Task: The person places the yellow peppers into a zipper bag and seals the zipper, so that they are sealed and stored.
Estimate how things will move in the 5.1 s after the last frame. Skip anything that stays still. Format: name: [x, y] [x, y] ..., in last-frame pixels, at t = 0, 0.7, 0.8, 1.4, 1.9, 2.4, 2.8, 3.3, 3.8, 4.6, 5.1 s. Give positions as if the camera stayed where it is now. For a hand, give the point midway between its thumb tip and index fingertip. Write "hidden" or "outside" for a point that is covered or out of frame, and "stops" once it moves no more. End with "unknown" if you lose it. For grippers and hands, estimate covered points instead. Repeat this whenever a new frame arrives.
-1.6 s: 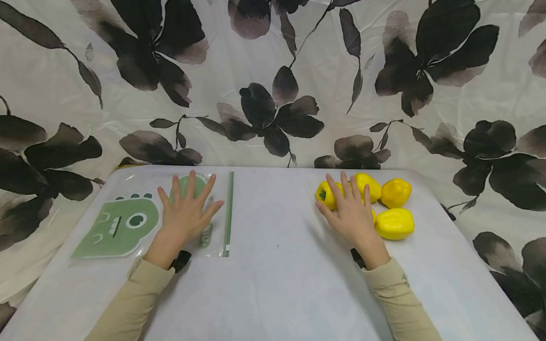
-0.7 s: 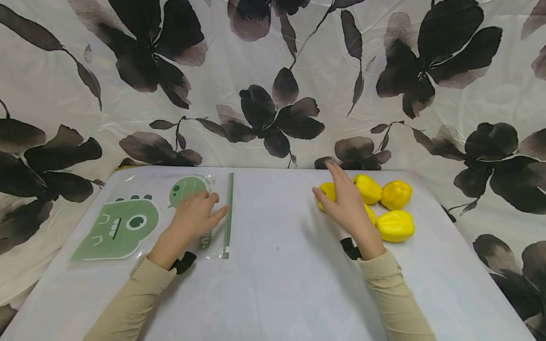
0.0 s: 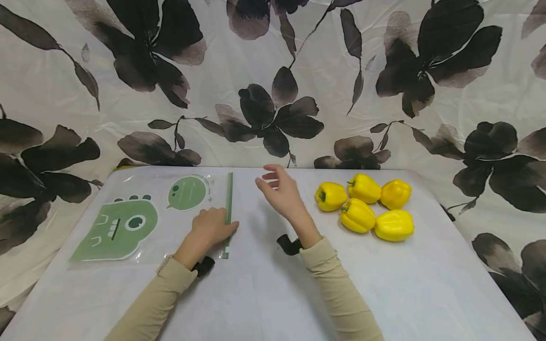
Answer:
clear zipper bag with green dinosaur print: [161, 216] [162, 216] [162, 217] [166, 216] [191, 214] [194, 214] stops
yellow bell pepper: [331, 197] [331, 197] [331, 197] [331, 197] [331, 197] [331, 197] [331, 197] [331, 197] [331, 197] [329, 197] [322, 179]
left hand: [223, 225] [217, 221] [217, 221] [221, 229] [244, 229] [248, 222] [248, 223] [250, 230] stops
right hand: [253, 175] [221, 215] [220, 216] [226, 217] [248, 216] [251, 217] [251, 217] [251, 219] [265, 208] [313, 195] [309, 177]

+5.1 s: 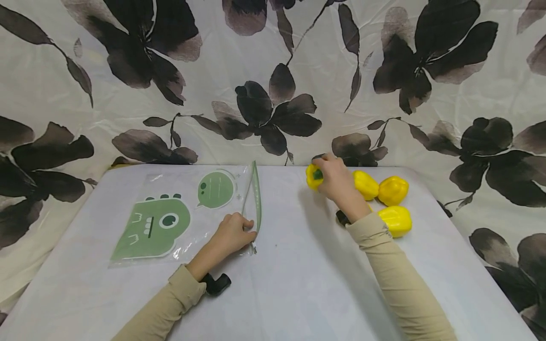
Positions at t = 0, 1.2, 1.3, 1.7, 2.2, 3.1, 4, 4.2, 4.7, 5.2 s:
yellow bell pepper: [320, 176] [272, 168] [267, 178] [256, 199] [249, 198] [246, 184] stops
right hand: [307, 175] [273, 167] [267, 177] [253, 197] [249, 199] [247, 183] [274, 180] [305, 177] [337, 201] [336, 209]

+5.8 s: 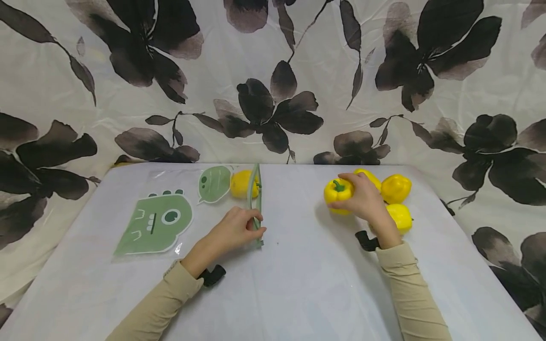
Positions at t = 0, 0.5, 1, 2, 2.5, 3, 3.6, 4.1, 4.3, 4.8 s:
yellow bell pepper: [340, 195] [311, 171] [278, 168] [254, 205] [248, 203] [240, 204] stops
right hand: [325, 190] [303, 166] [276, 164] [255, 204] [257, 206] [254, 206] [291, 174] [345, 172] stops

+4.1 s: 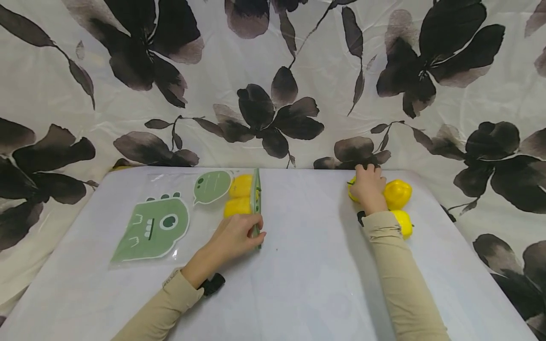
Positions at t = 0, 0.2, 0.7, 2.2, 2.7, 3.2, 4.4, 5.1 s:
clear zipper bag with green dinosaur print: [193, 213] [192, 214] [193, 214] [193, 214] [192, 215] [192, 215] [188, 220] [185, 222]
yellow bell pepper: [364, 189] [363, 189] [362, 186] [282, 185] [271, 193] [271, 187] [248, 189] [226, 188]
right hand: [345, 178] [346, 182] [345, 179] [284, 182] [272, 191] [271, 186] [257, 192] [242, 192]

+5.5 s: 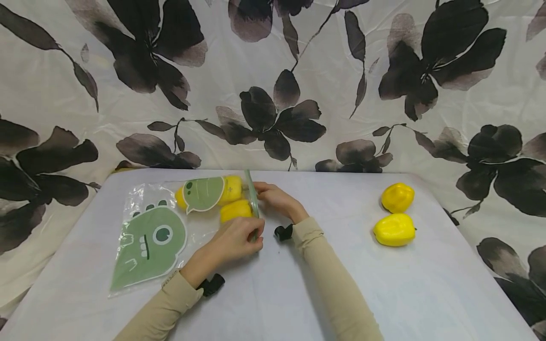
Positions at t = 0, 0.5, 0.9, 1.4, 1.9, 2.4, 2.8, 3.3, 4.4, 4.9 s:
clear zipper bag with green dinosaur print: [186, 223] [197, 216] stops
yellow bell pepper: [227, 189] [239, 187] stops
yellow bell pepper: [395, 229] [395, 229] [395, 229] [395, 229] [395, 229] [395, 231] [395, 222] [375, 191] [291, 197] [281, 205]
right hand: [245, 191] [256, 188] [262, 190] [318, 196] [402, 209] [393, 226] [394, 218] [373, 188] [292, 190] [282, 199]

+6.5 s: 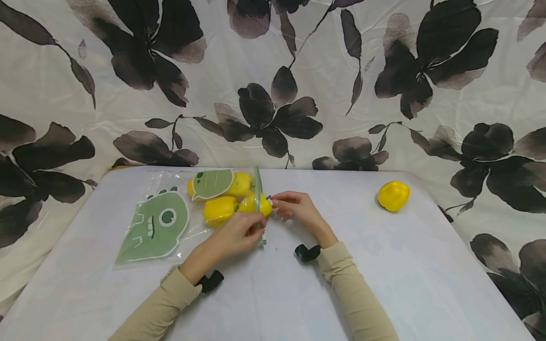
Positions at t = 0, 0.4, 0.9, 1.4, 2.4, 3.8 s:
yellow bell pepper: [255, 207] [254, 208] [253, 209] [239, 209] [233, 209] [233, 209]
right hand: [267, 200] [266, 198] [264, 206] [257, 209] [252, 208] [384, 194]

